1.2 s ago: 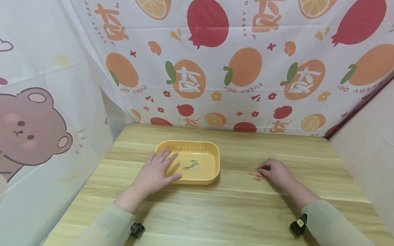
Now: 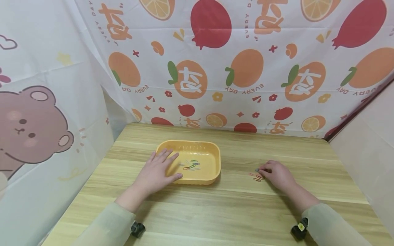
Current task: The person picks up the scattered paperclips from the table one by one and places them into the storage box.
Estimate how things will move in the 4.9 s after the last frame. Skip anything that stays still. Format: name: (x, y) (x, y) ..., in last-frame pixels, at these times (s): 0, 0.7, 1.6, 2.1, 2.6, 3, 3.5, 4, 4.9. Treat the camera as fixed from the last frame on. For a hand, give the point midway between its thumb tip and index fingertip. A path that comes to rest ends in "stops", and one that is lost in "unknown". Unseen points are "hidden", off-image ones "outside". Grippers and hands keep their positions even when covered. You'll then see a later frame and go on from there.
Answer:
light blue paperclip: (257, 170) (257, 166) (230, 157) (209, 156) (197, 155) (189, 160) (190, 165) (188, 165) hidden
right hand: (249, 172) (248, 167) (220, 157) (200, 157) (188, 158) (180, 162) (179, 167) (179, 166) (177, 163)

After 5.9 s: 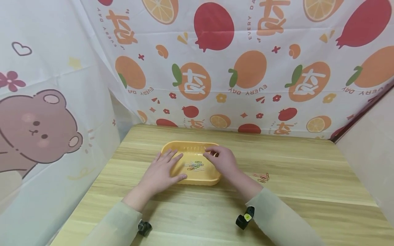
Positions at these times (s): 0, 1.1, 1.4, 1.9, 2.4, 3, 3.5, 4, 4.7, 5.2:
right hand: (194, 154) (246, 169) (255, 174) (259, 176) (258, 177) (258, 177) (260, 178) (261, 177) stops

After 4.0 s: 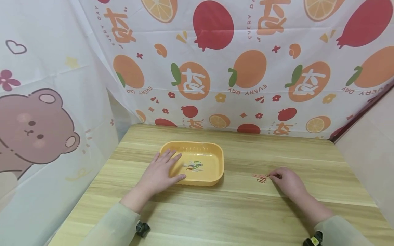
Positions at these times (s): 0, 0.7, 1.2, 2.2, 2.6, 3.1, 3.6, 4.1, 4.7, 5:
red paperclip: (268, 176) (268, 174) (269, 173) (262, 161) (254, 155) (235, 149) (216, 148) (201, 149) (197, 157) (199, 158)
right hand: (260, 178) (260, 177) (260, 175) (254, 162) (246, 155) (226, 150) (207, 149) (190, 151) (188, 159) (190, 162)

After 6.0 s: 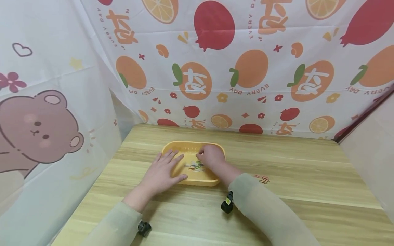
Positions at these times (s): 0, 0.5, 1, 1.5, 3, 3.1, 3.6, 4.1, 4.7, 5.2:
right hand: (187, 157) (186, 150) (193, 149) (215, 154) (255, 176) stops

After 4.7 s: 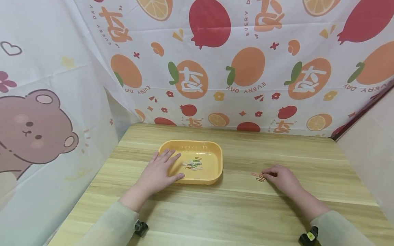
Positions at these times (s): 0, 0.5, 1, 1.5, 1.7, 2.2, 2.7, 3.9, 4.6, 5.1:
pink paperclip: (262, 174) (262, 174) (262, 174) (262, 174) (262, 173) (260, 167) (249, 159) (196, 151) (192, 162) (197, 167)
right hand: (253, 176) (253, 176) (254, 176) (254, 174) (254, 174) (251, 169) (240, 161) (188, 152) (182, 164) (188, 168)

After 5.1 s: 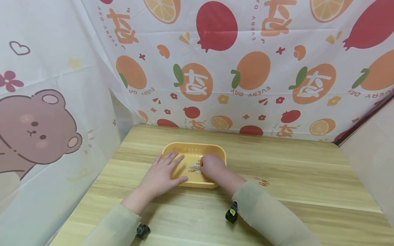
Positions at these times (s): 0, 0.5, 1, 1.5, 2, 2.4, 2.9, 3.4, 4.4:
right hand: (192, 170) (196, 169) (191, 163) (202, 153) (231, 161) (248, 174) (258, 180) (257, 182) (257, 184)

